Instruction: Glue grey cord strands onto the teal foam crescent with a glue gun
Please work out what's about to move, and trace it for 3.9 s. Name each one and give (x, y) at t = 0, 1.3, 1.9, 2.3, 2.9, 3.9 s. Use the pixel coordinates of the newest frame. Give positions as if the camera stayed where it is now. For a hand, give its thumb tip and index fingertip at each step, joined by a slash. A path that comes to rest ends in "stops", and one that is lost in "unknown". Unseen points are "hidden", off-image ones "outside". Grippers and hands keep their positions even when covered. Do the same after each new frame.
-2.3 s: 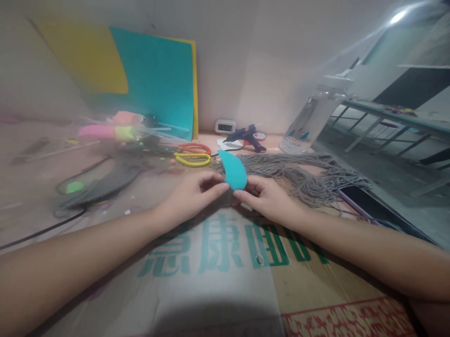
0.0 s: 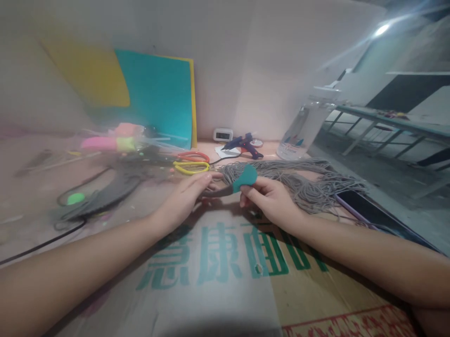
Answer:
teal foam crescent partly wrapped in grey cord: (236, 184) (236, 204) (234, 206) (232, 209) (232, 214) (232, 215)
grey cord strand: hidden (228, 213) (235, 220) (237, 220) (238, 226) (240, 226)
left hand: (214, 175)/(223, 177) (222, 196)/(227, 178) (228, 207)/(231, 199) (227, 205)/(226, 201) (228, 210)/(229, 203) (231, 213)/(231, 206)
right hand: (241, 189)/(243, 201) (243, 186)/(242, 193) (237, 199)/(242, 209) (237, 200)/(240, 208) stops

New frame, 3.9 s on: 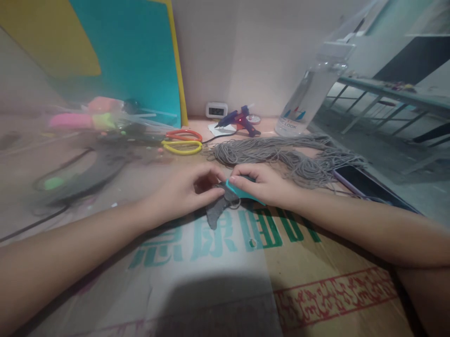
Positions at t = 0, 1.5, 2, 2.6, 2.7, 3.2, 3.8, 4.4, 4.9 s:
teal foam crescent partly wrapped in grey cord: (226, 194) (227, 194) (227, 194) (227, 187) (229, 179) (232, 187) stops
grey cord strand: (234, 204) (235, 205) (235, 205) (233, 197) (232, 186) (229, 196) (230, 197) stops
left hand: (225, 191)/(225, 185) (225, 191)/(221, 188) (226, 194)/(224, 184) (223, 177)/(221, 175) (221, 173)/(220, 170) (222, 184)/(217, 193) (223, 184)/(214, 196) stops
right hand: (229, 180)/(235, 189) (229, 181)/(233, 190) (229, 181)/(234, 189) (234, 175)/(236, 183) (238, 170)/(237, 176) (232, 179)/(231, 183) (233, 176)/(230, 179) (230, 180)/(226, 185) (231, 175)/(230, 178)

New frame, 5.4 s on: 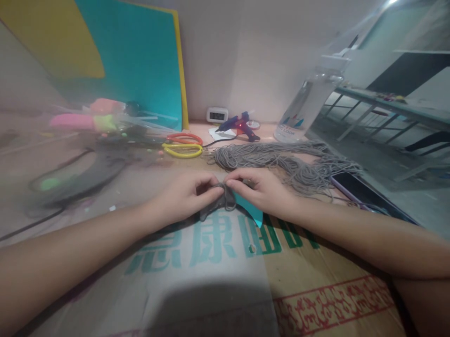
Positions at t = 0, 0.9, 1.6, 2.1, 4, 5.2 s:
teal foam crescent partly wrapped in grey cord: (231, 196) (234, 195) (225, 183) (228, 183) (222, 171) (220, 175)
dark blue glue gun: (238, 124) (238, 124) (238, 124) (238, 124) (267, 178) (263, 185)
grey cord strand: (229, 205) (222, 205) (233, 216) (242, 221) (236, 201) (238, 206)
left hand: (224, 191)/(213, 202) (218, 176)/(211, 188) (209, 167)/(203, 180) (211, 165)/(204, 184) (210, 165)/(205, 167) (209, 165)/(198, 178)
right hand: (229, 183)/(225, 189) (233, 178)/(223, 156) (281, 222)/(254, 213) (259, 142)/(256, 137) (255, 188)/(263, 184) (251, 196)/(256, 189)

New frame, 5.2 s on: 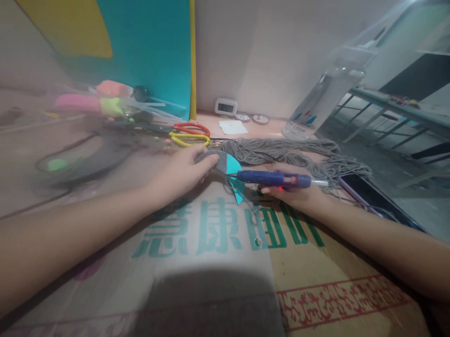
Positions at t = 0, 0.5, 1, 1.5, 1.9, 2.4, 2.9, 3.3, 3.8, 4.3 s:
left hand: (218, 157)/(205, 169) (218, 157)/(205, 169) (219, 157)/(206, 169) (220, 159)/(208, 170) (220, 159)/(211, 169) (220, 159)/(212, 170) (221, 161)/(211, 172) (222, 162)/(214, 172) stops
right hand: (259, 190)/(263, 184) (259, 191)/(267, 187) (259, 190)/(265, 186) (259, 188)/(264, 183) (259, 188)/(263, 182) (260, 187)/(263, 180) (261, 185)/(264, 178) (261, 184)/(266, 178) (263, 181)/(268, 177) (262, 179)/(271, 177)

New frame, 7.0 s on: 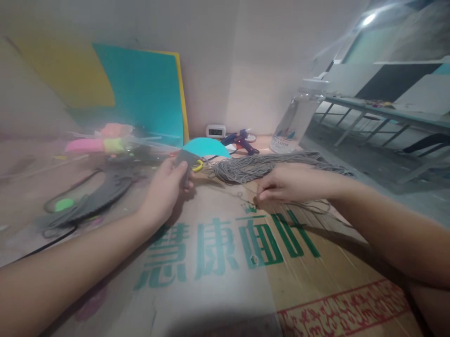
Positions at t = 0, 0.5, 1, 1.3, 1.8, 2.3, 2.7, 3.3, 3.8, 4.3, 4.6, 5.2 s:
teal foam crescent partly wrapped in grey cord: (199, 151) (218, 163) (217, 179) (224, 198) (227, 214) (228, 216) (231, 221) (226, 186) (223, 194) (225, 197) (225, 201) (223, 209)
grey cord strand: (246, 199) (236, 190) (235, 209) (235, 192) (231, 192) (232, 193) (231, 196) hidden hidden hidden hidden hidden
left hand: (189, 164)/(189, 166) (204, 174)/(202, 169) (204, 173)/(205, 176) (215, 183)/(215, 189) (223, 197)/(218, 205) (223, 197)/(215, 208) (226, 205)/(220, 214) (219, 188)/(213, 193) (211, 180)/(217, 183) (220, 191)/(227, 189) (219, 187)/(220, 191) (220, 187)/(213, 196)
right hand: (262, 200)/(266, 204) (236, 200)/(229, 180) (241, 207)/(242, 209) (242, 188)/(238, 190) (236, 185)/(235, 186) (234, 186)/(234, 187) (231, 191)/(231, 192) (235, 187)/(235, 190) (231, 193)/(232, 198) (229, 193)/(229, 198) (229, 193)/(226, 191) (228, 200)/(227, 195)

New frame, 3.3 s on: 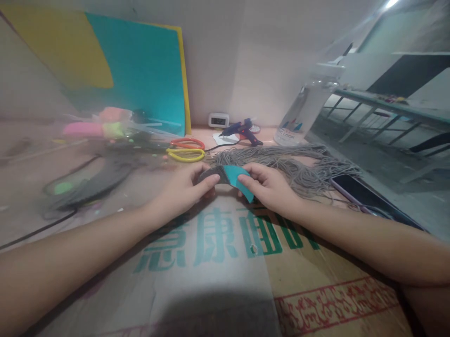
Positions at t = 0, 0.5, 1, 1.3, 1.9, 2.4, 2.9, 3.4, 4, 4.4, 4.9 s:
teal foam crescent partly wrapped in grey cord: (229, 176) (225, 184) (227, 187) (226, 191) (225, 199) (228, 190) (230, 191) (230, 192) (228, 195) (225, 200) (226, 199)
left hand: (221, 177)/(214, 183) (213, 169)/(219, 172) (222, 181)/(229, 179) (221, 177)/(222, 181) (222, 177)/(214, 185) (223, 177)/(216, 183) (225, 186)/(221, 194) (226, 188)/(222, 195) (224, 183)/(218, 191) (221, 178)/(216, 186) (223, 184)/(222, 185)
right hand: (238, 177)/(237, 180) (233, 183)/(233, 189) (231, 183)/(230, 188) (231, 183)/(228, 182) (230, 190)/(228, 185) (233, 182)/(231, 179) (229, 194)/(228, 181) (229, 193)/(227, 181) (230, 185)/(229, 190) (228, 192)/(228, 189) (229, 190)/(227, 190)

